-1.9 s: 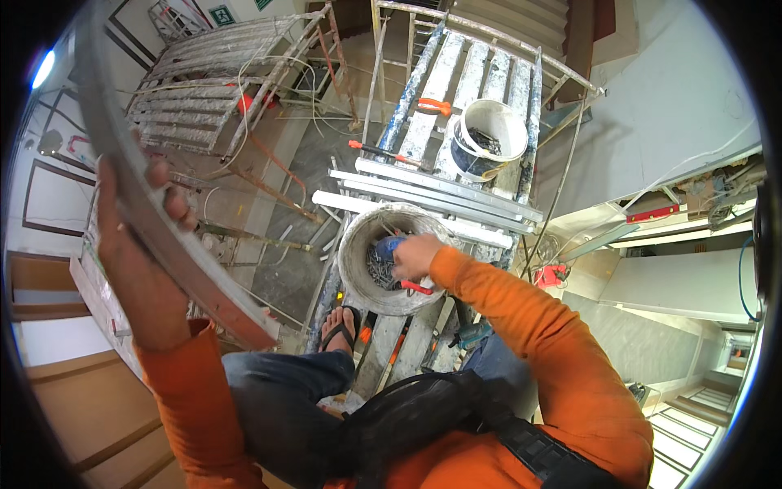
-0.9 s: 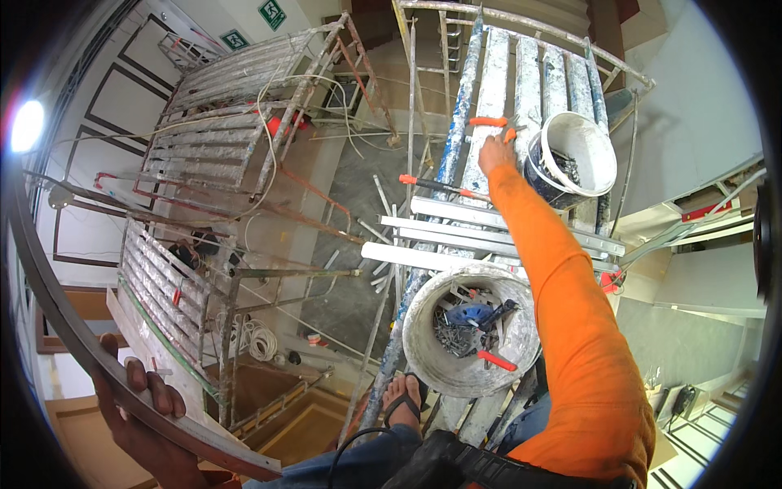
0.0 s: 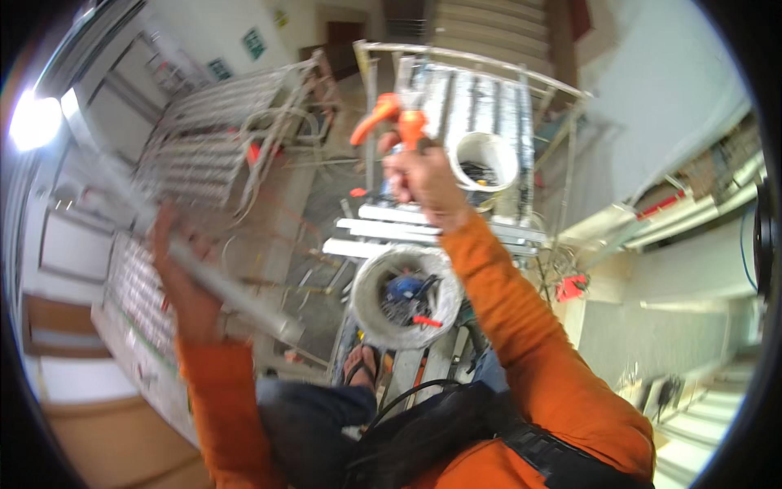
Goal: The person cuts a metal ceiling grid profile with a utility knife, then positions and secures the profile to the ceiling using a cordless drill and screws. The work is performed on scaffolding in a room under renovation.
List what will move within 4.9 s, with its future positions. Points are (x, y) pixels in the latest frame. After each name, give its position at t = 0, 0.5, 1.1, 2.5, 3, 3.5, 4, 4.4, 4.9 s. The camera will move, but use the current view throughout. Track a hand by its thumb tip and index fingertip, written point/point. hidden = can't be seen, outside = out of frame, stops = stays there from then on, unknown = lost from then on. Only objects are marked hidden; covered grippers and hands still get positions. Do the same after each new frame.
silver metal ceiling channel: (153, 230) (200, 174) (205, 185) (229, 189) (375, 164) (175, 183) (199, 182) (266, 178) (254, 164)
orange-handled tin snips: (403, 117) (391, 333) (376, 331) (388, 325) (382, 310) (388, 310) (390, 311) (388, 305) (389, 303)
left hand: (167, 201)/(173, 215) (212, 155)/(221, 164) (209, 156)/(219, 163) (243, 159)/(251, 180) (395, 230)/(368, 193) (136, 206)/(210, 134) (156, 189)/(232, 137) (285, 202)/(323, 175) (273, 184)/(299, 168)
right hand: (388, 170)/(383, 142) (407, 360)/(381, 330) (394, 359)/(365, 319) (391, 340)/(390, 336) (383, 327)/(388, 320) (394, 339)/(383, 308) (395, 328)/(385, 303) (386, 317)/(392, 307) (391, 323)/(387, 303)

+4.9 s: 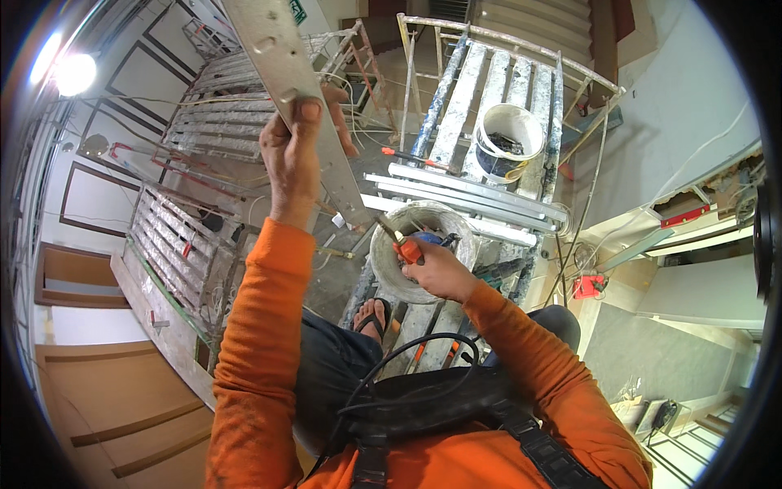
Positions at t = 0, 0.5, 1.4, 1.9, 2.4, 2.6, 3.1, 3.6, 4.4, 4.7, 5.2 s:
silver metal ceiling channel: (293, 86) (240, 102) (236, 104) (235, 104) (218, 122) (209, 125) (267, 163) (255, 152) (248, 143) (255, 138) (246, 141)
orange-handled tin snips: (403, 246) (401, 263) (400, 252) (404, 245) (407, 255) (412, 254) (417, 252) (421, 256) stops
red and black handled snips: hidden hidden hidden hidden hidden hidden (440, 277) (430, 276) (439, 202) (423, 280) (431, 286)
left hand: (309, 98)/(332, 98) (209, 95)/(263, 105) (200, 97)/(253, 99) (189, 94)/(254, 98) (176, 110)/(234, 115) (163, 115)/(224, 109) (205, 109)/(240, 112) (212, 106)/(250, 103) (209, 105)/(249, 97) (223, 91)/(260, 98) (211, 95)/(247, 102)
right hand: (404, 269)/(402, 250) (403, 289)/(391, 275) (398, 275)/(399, 245) (400, 262)/(402, 243) (408, 271)/(404, 235) (415, 269)/(411, 237) (434, 261)/(425, 239) (421, 270)/(435, 265) (455, 236)/(437, 212) (423, 282)/(417, 270) (438, 258)/(432, 250)

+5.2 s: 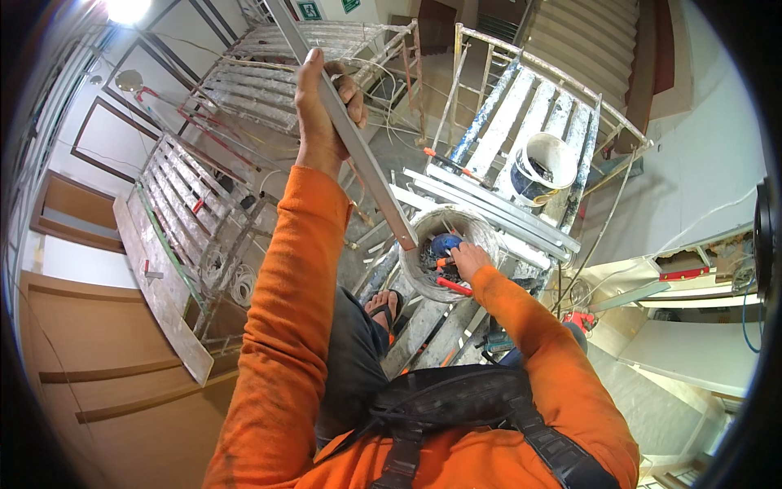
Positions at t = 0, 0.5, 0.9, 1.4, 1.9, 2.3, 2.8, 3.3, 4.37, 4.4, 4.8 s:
silver metal ceiling channel: (332, 105) (306, 111) (329, 106) (315, 94) (341, 91) (349, 90) (508, 115) (304, 66) (329, 75) (331, 72) (351, 69)
orange-handled tin snips: (450, 260) (481, 217) (521, 210) (444, 255) (448, 248) (450, 248) (432, 243) (447, 252) (454, 255) (453, 255) (446, 253)
left hand: (312, 49)/(342, 69) (277, 63)/(317, 66) (310, 49)/(340, 67) (294, 49)/(317, 70) (326, 45)/(347, 65) (340, 43)/(352, 64) (509, 157)/(484, 111) (274, 50)/(319, 30) (281, 50)/(357, 28) (283, 49)/(361, 27) (293, 40)/(394, 21)
right hand: (460, 264)/(455, 255) (497, 238)/(496, 225) (503, 245)/(513, 202) (439, 295)/(432, 260) (449, 276)/(434, 247) (443, 274)/(440, 249) (431, 267)/(432, 256) (441, 278)/(433, 263) (438, 281)/(437, 253) (437, 281)/(437, 255) (431, 273)/(435, 256)

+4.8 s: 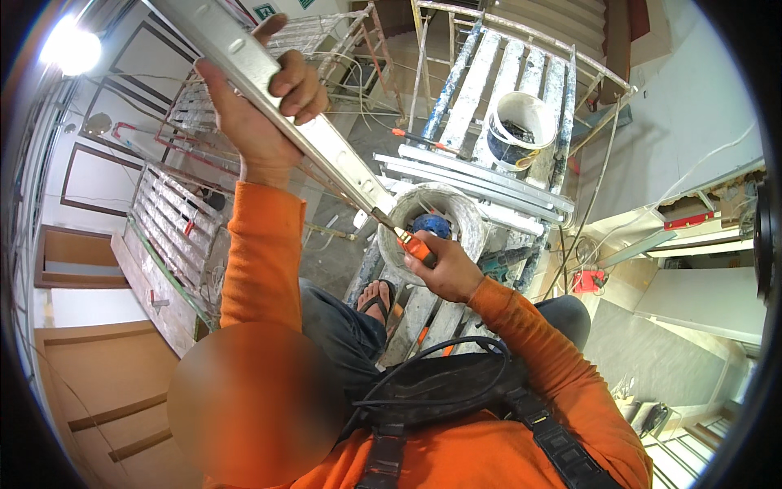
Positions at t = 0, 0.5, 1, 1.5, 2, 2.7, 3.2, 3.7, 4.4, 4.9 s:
silver metal ceiling channel: (254, 76) (308, 86) (441, 106) (350, 69) (374, 81) (292, 73) (318, 77) (246, 100) (369, 85) (227, 113)
orange-handled tin snips: (408, 241) (408, 239) (415, 231) (423, 225) (418, 222) (424, 212) (423, 218) (435, 204) (430, 216) (432, 240)
left hand: (188, 68)/(290, 12) (224, 78)/(365, 38) (466, 157)/(454, 141) (370, 95)/(385, 94) (407, 109)/(407, 104) (326, 104)/(364, 88) (386, 105)/(392, 111) (205, 140)/(327, 101) (406, 143)/(429, 125) (133, 137)/(242, 89)
right hand: (405, 262)/(409, 242) (412, 263)/(404, 242) (413, 249)/(419, 237) (427, 250)/(421, 223) (421, 244)/(422, 230) (430, 235)/(426, 213) (426, 234)/(429, 233) (437, 235)/(434, 213) (429, 233)/(435, 222) (438, 249)/(429, 233)

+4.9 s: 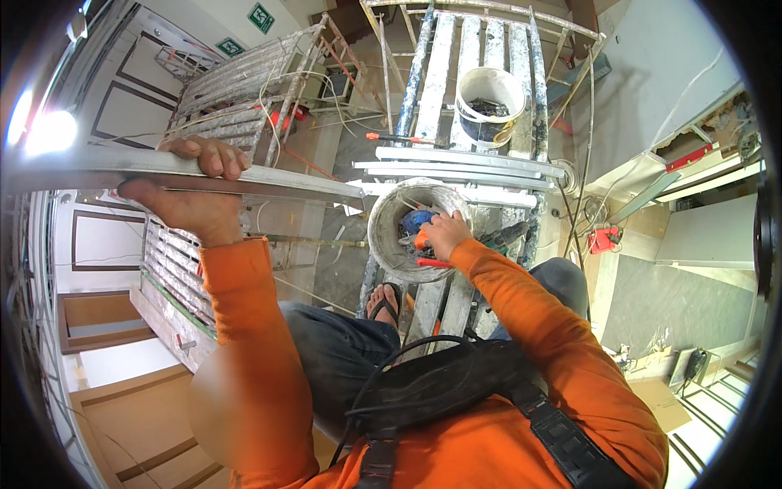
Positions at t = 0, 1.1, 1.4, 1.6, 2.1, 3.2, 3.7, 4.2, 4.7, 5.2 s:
silver metal ceiling channel: (183, 174) (431, 35) (672, 61) hidden hidden hidden hidden hidden hidden hidden
left hand: (114, 213)/(190, 149) (394, 95)/(448, 117) (614, 104)/(603, 133) (751, 194)/(727, 198) unknown
right hand: (431, 243)/(419, 229) (409, 218)/(400, 204) (474, 164)/(474, 145) (552, 146)/(561, 131) unknown

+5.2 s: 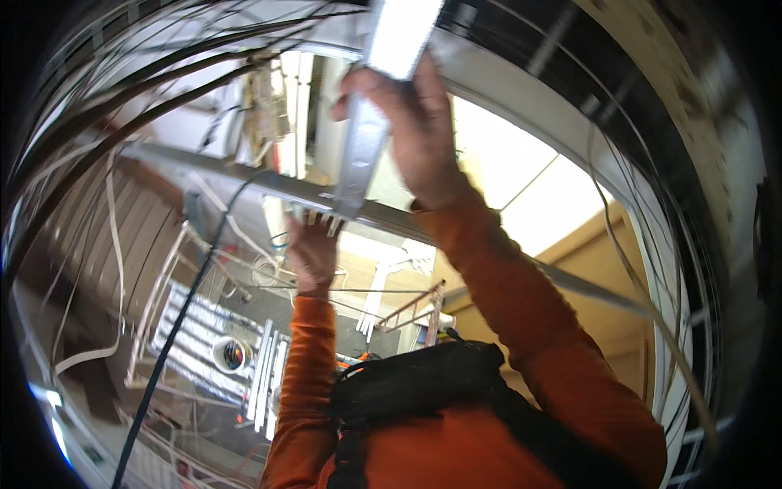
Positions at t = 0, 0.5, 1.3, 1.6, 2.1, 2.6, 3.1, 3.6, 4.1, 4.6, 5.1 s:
silver metal ceiling channel: (393, 49) (359, 36) (367, 59) (354, 63) (347, 58) (346, 54) (346, 61) (355, 62) (336, 70) (324, 61) outside
left hand: (279, 221)/(307, 195) (310, 202)/(333, 182) (310, 207)/(326, 183) (311, 205)/(324, 185) (275, 185)/(301, 164) (314, 205)/(304, 167) (301, 204)/(304, 168) (312, 205)/(305, 173) (295, 196)/(303, 170) (289, 196)/(298, 177) (291, 195)/(294, 171)
right hand: (369, 79)/(363, 61) (321, 78)/(325, 61) (332, 88)/(329, 73) (322, 99)/(319, 87) (319, 90)/(313, 83) (316, 88)/(313, 83) (318, 91)/(316, 83) (321, 89)/(319, 81) (308, 112)/(302, 106) (307, 108)/(295, 112) (316, 102)/(313, 96)

